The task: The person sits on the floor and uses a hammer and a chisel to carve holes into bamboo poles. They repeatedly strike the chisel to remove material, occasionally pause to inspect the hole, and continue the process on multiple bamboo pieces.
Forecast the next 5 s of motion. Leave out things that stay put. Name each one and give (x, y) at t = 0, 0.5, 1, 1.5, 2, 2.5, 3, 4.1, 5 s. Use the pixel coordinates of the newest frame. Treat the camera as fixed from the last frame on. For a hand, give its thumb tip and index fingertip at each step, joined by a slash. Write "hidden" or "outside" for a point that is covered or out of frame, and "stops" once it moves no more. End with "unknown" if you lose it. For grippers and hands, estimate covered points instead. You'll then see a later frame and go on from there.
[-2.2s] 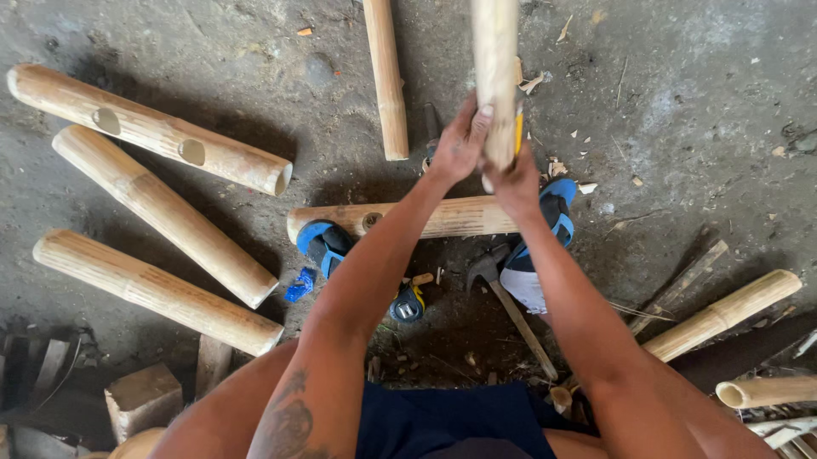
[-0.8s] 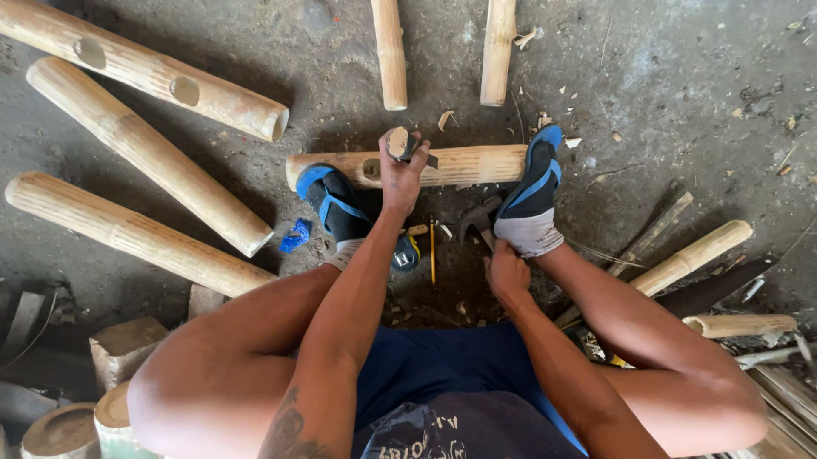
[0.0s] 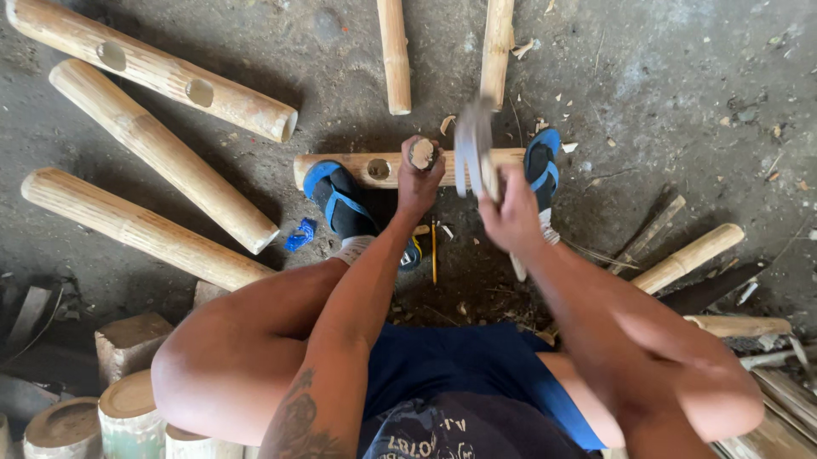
wooden-handled chisel: (421, 161) (404, 172) (412, 163) (414, 159) (441, 131) (478, 121) (483, 131) (509, 153) (415, 137)
claw hammer: (493, 189) (450, 166) (449, 158) (476, 159) (530, 232) (536, 241) (554, 231) (648, 173) (527, 221)
left hand: (441, 155)/(424, 139) (432, 164)/(420, 150) (432, 159)/(418, 142) (435, 157)/(421, 145) (454, 127)/(427, 116) (504, 124)/(488, 99) (499, 143)/(496, 120) (511, 175)/(516, 147) (429, 129)/(408, 113)
right hand: (485, 194)/(496, 178) (452, 166)/(440, 155) (453, 155)/(446, 144) (477, 165)/(478, 154) (516, 227)/(517, 222) (520, 239)/(520, 234) (537, 232)/(538, 228) (627, 171)/(638, 165) (513, 217)/(516, 214)

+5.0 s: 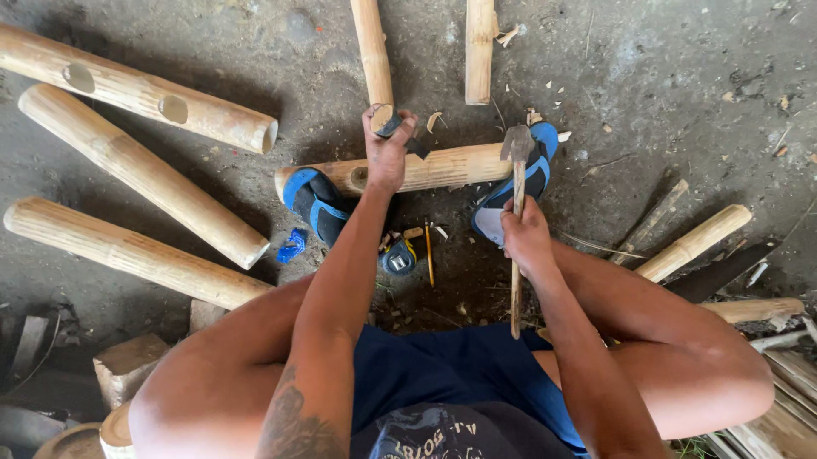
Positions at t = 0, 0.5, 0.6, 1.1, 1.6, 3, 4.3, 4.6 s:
wooden-handled chisel: (396, 133) (416, 137) (411, 150) (393, 154) (393, 161) (445, 126) (393, 146) (399, 162)
claw hammer: (517, 217) (511, 212) (513, 205) (461, 152) (456, 153) (546, 206) (515, 216) (511, 216)
left hand: (410, 123)/(387, 107) (435, 144)/(424, 118) (436, 154)/(422, 130) (417, 148)/(401, 131) (414, 157)/(400, 146) (467, 127)/(462, 117) (402, 147)/(380, 127) (416, 165)/(394, 143)
right hand: (503, 211)/(506, 207) (499, 209)/(502, 206) (497, 195)/(503, 192) (445, 149)/(438, 136) (437, 156)/(431, 130) (533, 207)/(534, 202) (507, 210)/(509, 204) (501, 216)/(504, 211)

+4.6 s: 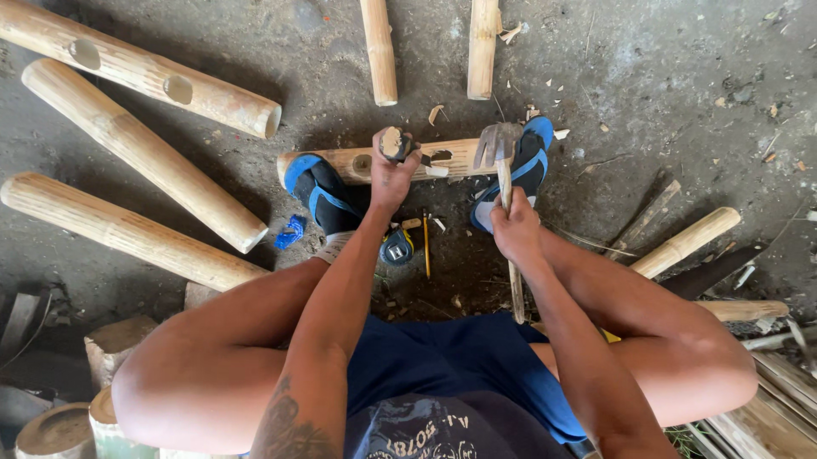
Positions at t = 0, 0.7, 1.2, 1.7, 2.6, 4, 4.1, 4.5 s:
wooden-handled chisel: (401, 149) (404, 156) (401, 166) (409, 158) (436, 97) (442, 118) (447, 129) (401, 109)
claw hammer: (508, 207) (481, 175) (429, 161) (440, 150) (515, 166) (507, 131) (517, 138) (511, 156)
left hand: (418, 153)/(397, 130) (428, 155)/(404, 137) (426, 157)/(412, 144) (431, 153)/(413, 139) (453, 84)/(438, 67) (467, 138)/(459, 112) (466, 139)/(458, 118) (422, 96)/(399, 88)
right hand: (499, 206)/(501, 202) (471, 179)/(478, 160) (416, 158)/(419, 147) (438, 154)/(436, 136) (506, 167)/(506, 162) (502, 149)/(514, 132) (508, 148)/(520, 129) (504, 152)/(513, 141)

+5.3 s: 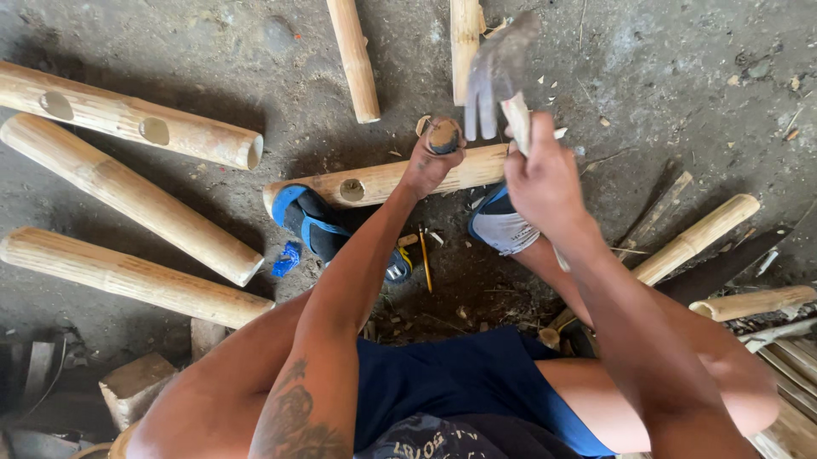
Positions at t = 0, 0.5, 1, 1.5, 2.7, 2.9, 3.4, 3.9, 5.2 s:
wooden-handled chisel: (440, 143) (449, 156) (427, 140) (432, 142) (417, 101) (432, 127) (429, 136) stops
claw hammer: (526, 147) (507, 180) (513, 190) (509, 169) (509, 186) (508, 179) (489, 150) (488, 153) (507, 165)
left hand: (463, 152)/(459, 130) (472, 160)/(465, 141) (448, 136)/(434, 116) (461, 147)/(451, 120) (439, 86)/(415, 65) (451, 123)/(445, 101) (451, 137)/(448, 102) (450, 138)/(449, 110) (450, 148)/(441, 119)
right hand: (509, 155)/(518, 134) (497, 176)/(509, 159) (503, 187)/(510, 173) (501, 175)/(509, 160) (495, 176)/(506, 172) (494, 171)/(500, 166) (482, 147)/(490, 130) (478, 151)/(487, 136) (495, 164)/(507, 155)

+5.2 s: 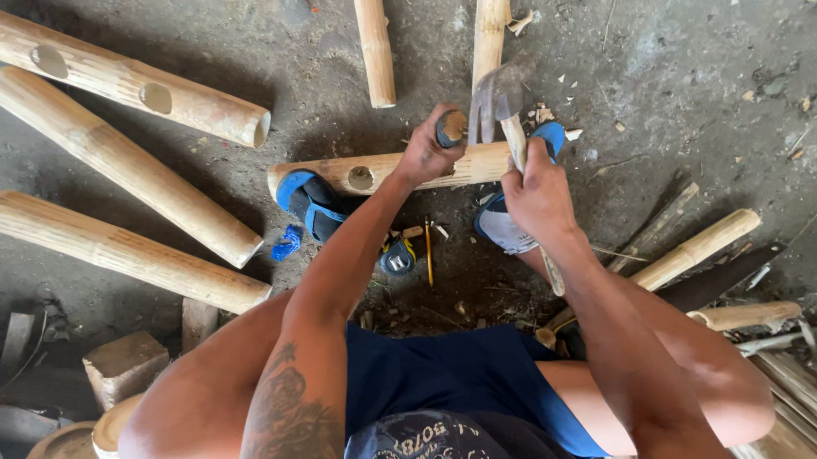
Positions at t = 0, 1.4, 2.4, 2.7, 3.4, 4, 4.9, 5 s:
wooden-handled chisel: (448, 135) (436, 147) (420, 134) (414, 145) (430, 167) (464, 132) (461, 148) (456, 157)
claw hammer: (525, 166) (494, 172) (506, 171) (506, 164) (497, 183) (540, 195) (518, 165) (516, 180)
left hand: (465, 144)/(459, 113) (458, 151)/(444, 120) (440, 128)/(424, 111) (434, 140)/(417, 126) (463, 162)/(455, 151) (487, 138)/(474, 108) (484, 157)/(479, 129) (481, 169)/(478, 136)
right hand: (513, 164)/(525, 156) (487, 177)/(499, 160) (500, 176)/(509, 161) (501, 170)/(505, 156) (478, 183)/(483, 163) (530, 195)/(535, 188) (512, 173)/(525, 160) (500, 186)/(513, 172)

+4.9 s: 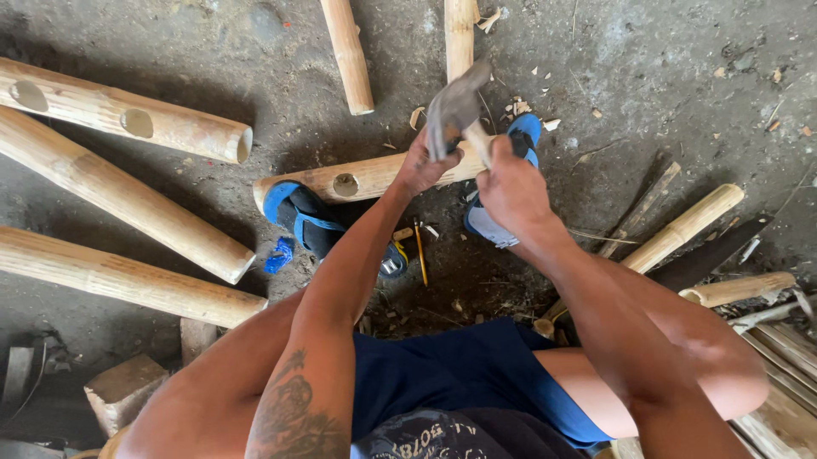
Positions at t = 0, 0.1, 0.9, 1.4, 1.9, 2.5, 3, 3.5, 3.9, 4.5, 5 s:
wooden-handled chisel: (439, 148) (435, 157) (439, 200) (438, 202) (438, 192) (429, 208) (425, 204) (427, 150) (435, 207) (449, 204) (434, 208)
claw hammer: (493, 161) (493, 176) (511, 225) (496, 260) (475, 250) (474, 264) (465, 265) (480, 240) (503, 246) (487, 277) (480, 276)
left hand: (463, 155)/(455, 128) (461, 167)/(454, 135) (435, 236)/(467, 202) (437, 233)/(462, 199) (439, 217)/(454, 187) (415, 238)/(448, 209) (420, 225)/(439, 194) (437, 164)/(438, 121) (437, 210)/(459, 206) (431, 222)/(464, 206) (423, 223)/(452, 202)
right hand: (488, 169)/(499, 156) (478, 184)/(490, 168) (494, 219)/(504, 221) (479, 256)/(486, 248) (461, 247)/(476, 250) (459, 267)/(470, 265) (444, 266)/(458, 262) (471, 242)/(475, 241) (491, 248)/(499, 246) (462, 282)/(480, 275) (458, 286)/(473, 276)

